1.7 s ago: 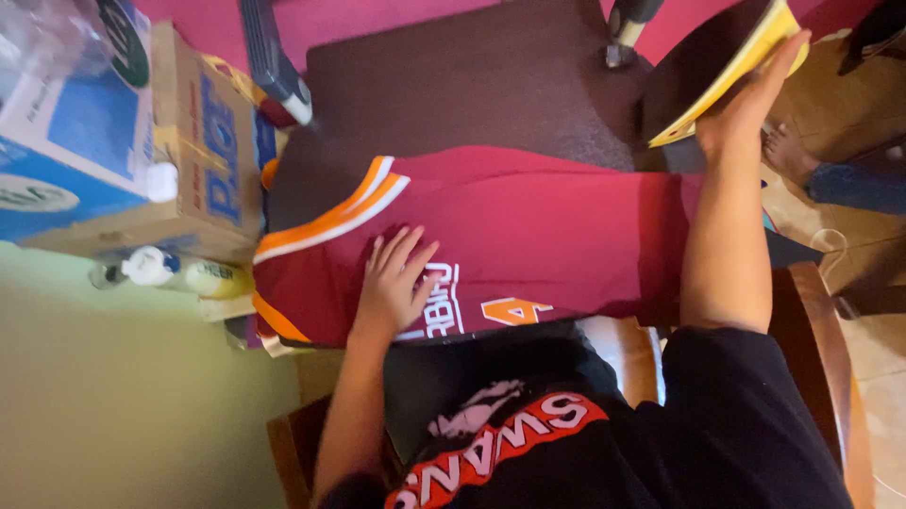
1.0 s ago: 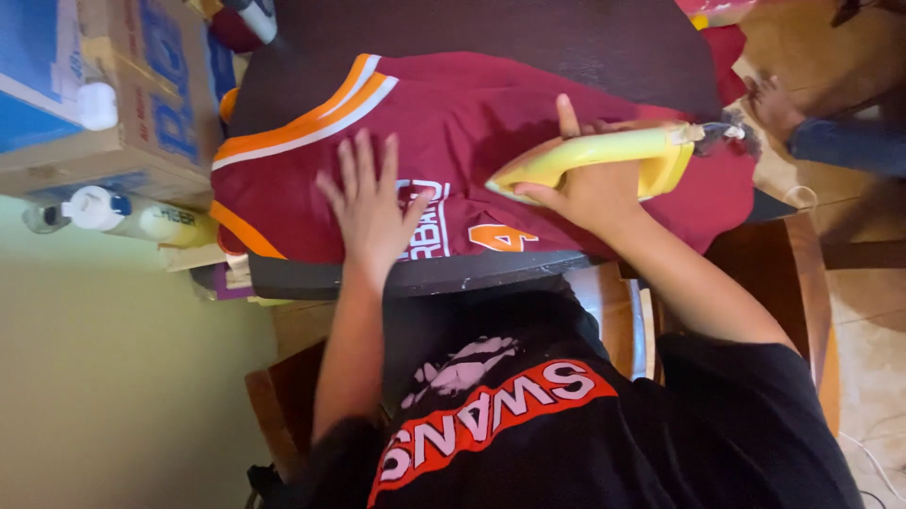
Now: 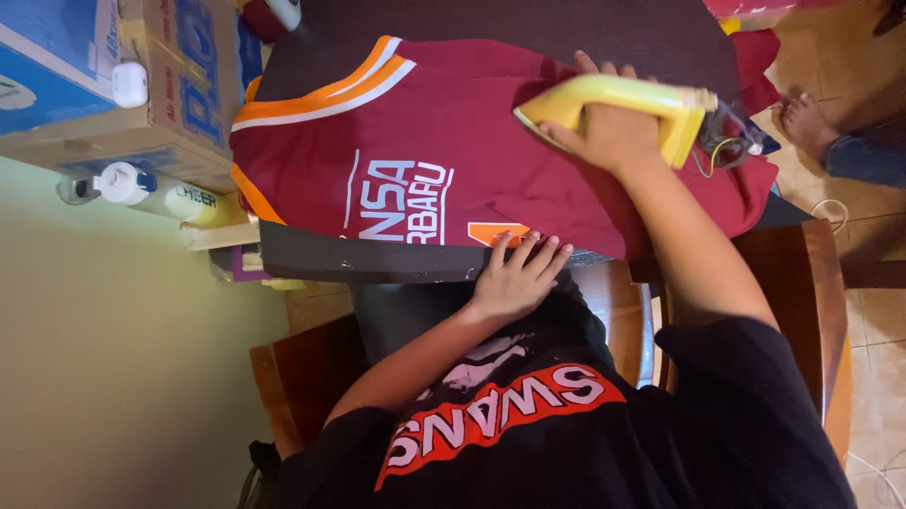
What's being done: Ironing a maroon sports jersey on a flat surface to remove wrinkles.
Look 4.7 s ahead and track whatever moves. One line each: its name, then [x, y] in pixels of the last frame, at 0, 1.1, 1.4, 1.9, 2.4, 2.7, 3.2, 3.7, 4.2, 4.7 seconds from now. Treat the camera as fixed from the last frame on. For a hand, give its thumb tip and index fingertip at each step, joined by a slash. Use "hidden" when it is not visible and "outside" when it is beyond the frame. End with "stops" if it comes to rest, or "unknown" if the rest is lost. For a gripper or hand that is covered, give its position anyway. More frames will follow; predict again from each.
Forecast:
yellow clothes iron: [620, 116] [508, 119] [508, 119] [508, 119] [508, 119] [508, 119] [508, 119] [508, 119] [508, 119] [535, 117]
maroon sports jersey: [488, 153] [488, 153] [498, 139] [517, 127] [518, 130] [513, 134] [548, 161] [545, 190] [518, 196] [498, 172]
left hand: [558, 275]/[567, 247] [413, 130]/[428, 128] [422, 118]/[422, 86] [551, 239]/[550, 208] [566, 240]/[562, 221] [577, 251]/[576, 212] [582, 268]/[586, 240] [571, 273]/[550, 243] [692, 421]/[714, 374] [397, 231]/[365, 212]
right hand: [543, 126]/[579, 54] [688, 158]/[663, 151] [653, 136]/[678, 88] [628, 205]/[640, 159] [733, 154]/[777, 136] [759, 136]/[807, 136] [673, 180]/[711, 160] [660, 205]/[696, 178] [667, 213]/[685, 183] [483, 163]/[504, 115]

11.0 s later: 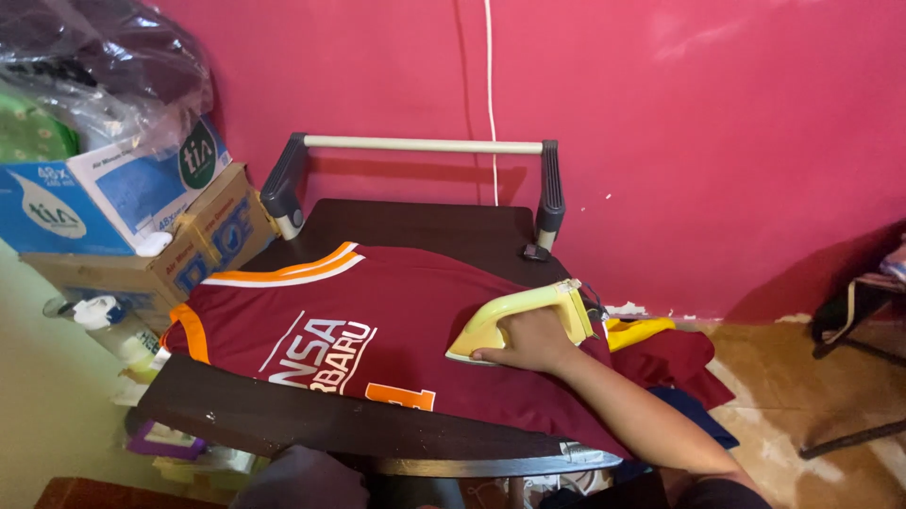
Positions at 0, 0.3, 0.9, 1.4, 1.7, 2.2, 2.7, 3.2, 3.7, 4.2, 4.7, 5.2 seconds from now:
yellow clothes iron: [524, 321] [521, 321] [519, 319] [366, 307] [372, 317] [423, 288] [427, 286] [421, 302] [521, 292] [522, 359] [545, 340] [537, 369]
right hand: [474, 358]/[503, 333] [469, 360]/[495, 331] [474, 349]/[522, 344] [307, 341]/[359, 325] [324, 364]/[375, 333] [370, 311]/[418, 307] [382, 313]/[413, 295] [383, 354]/[406, 321] [468, 316]/[491, 292] [458, 386]/[500, 373] [493, 370]/[528, 354] [484, 427]/[491, 383]

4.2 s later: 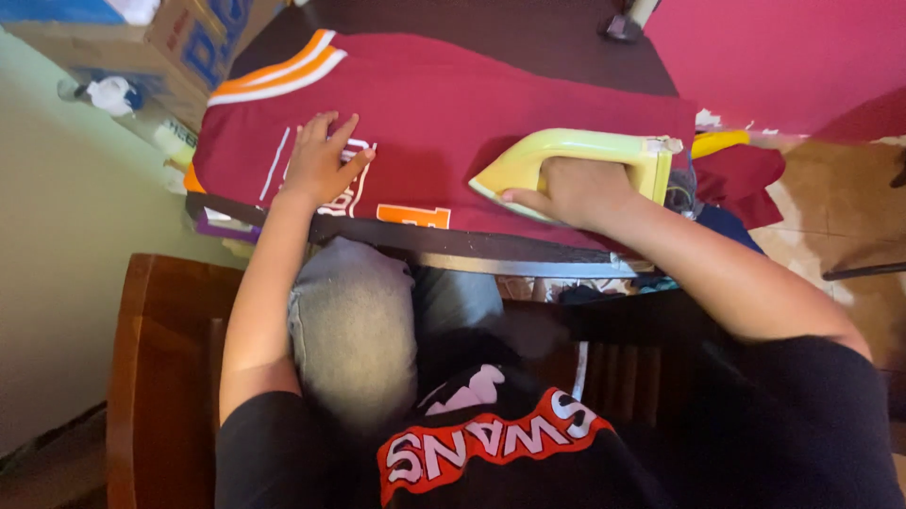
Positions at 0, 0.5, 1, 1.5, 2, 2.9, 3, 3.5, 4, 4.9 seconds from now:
yellow clothes iron: [580, 173] [610, 153] [595, 185] [582, 174] [585, 154] [596, 141] [592, 148] [607, 101] [594, 141] [410, 128]
left hand: [370, 156]/[356, 120] [350, 165]/[336, 131] [306, 157]/[278, 134] [304, 159]/[277, 135] [301, 162]/[276, 138] [244, 123]/[231, 107] [247, 107]/[234, 92] unknown
right hand: [504, 198]/[551, 188] [543, 184]/[584, 169] [526, 241]/[538, 198] [522, 212]/[554, 190] [522, 203]/[562, 176] [525, 181]/[581, 173] [531, 190]/[566, 169] [554, 148]/[571, 115] [531, 181]/[572, 165] [358, 164]/[375, 129]

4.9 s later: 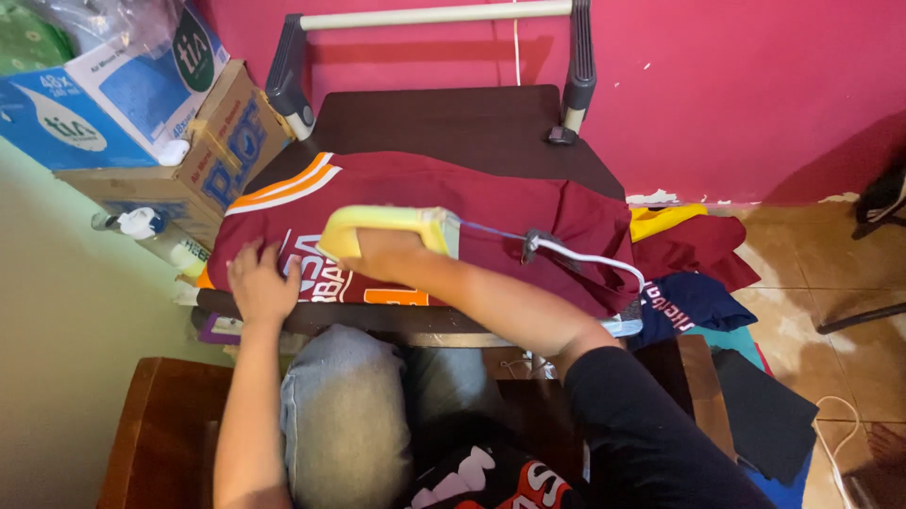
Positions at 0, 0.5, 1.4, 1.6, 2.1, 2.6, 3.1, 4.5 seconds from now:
yellow clothes iron: [389, 235] [495, 194] [417, 204] [417, 204] [422, 197] [428, 197] [425, 202] [407, 220]
left hand: [299, 259]/[279, 245] [287, 265]/[270, 249] [306, 268]/[286, 251] [298, 273]/[273, 257] [292, 271]/[268, 259] [299, 277]/[285, 259] [328, 256]/[326, 231] [318, 265]/[303, 243]
right hand: [344, 269]/[360, 238] [446, 219]/[468, 198] [372, 232]/[393, 205] [373, 234]/[393, 211] [377, 226]/[399, 201] [380, 218]/[402, 200] [378, 227]/[402, 206] [361, 252]/[385, 225]

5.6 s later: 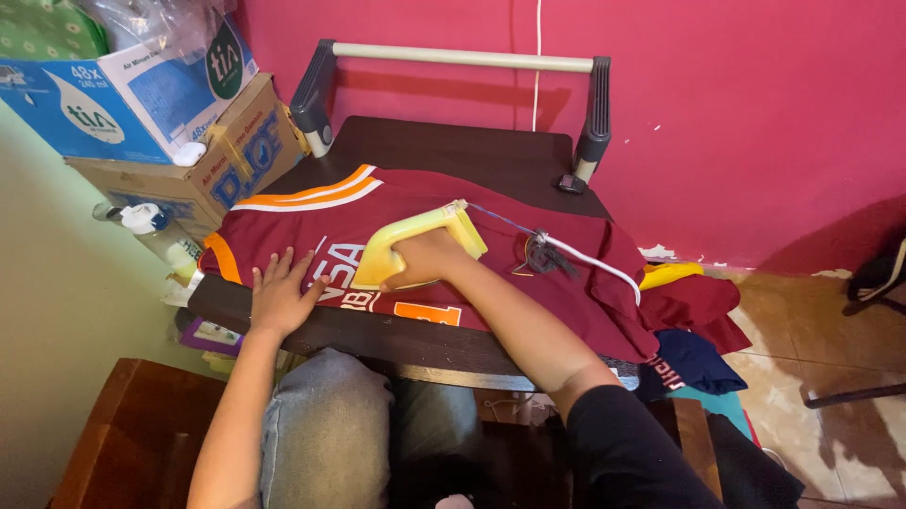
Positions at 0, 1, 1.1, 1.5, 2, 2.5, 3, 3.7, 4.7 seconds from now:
left hand: [326, 278]/[313, 254] [324, 278]/[313, 254] [325, 277]/[312, 254] [311, 279]/[302, 257] [305, 282]/[298, 259] [307, 288]/[303, 269] [306, 288]/[303, 268] [306, 287]/[302, 267] [294, 278]/[268, 262]
right hand: [388, 292]/[394, 252] [380, 268]/[402, 242] [382, 280]/[399, 244] [379, 275]/[399, 244] [383, 283]/[400, 249] [383, 279]/[402, 248] [383, 280]/[402, 250] [378, 268]/[401, 243] [379, 272]/[402, 243]

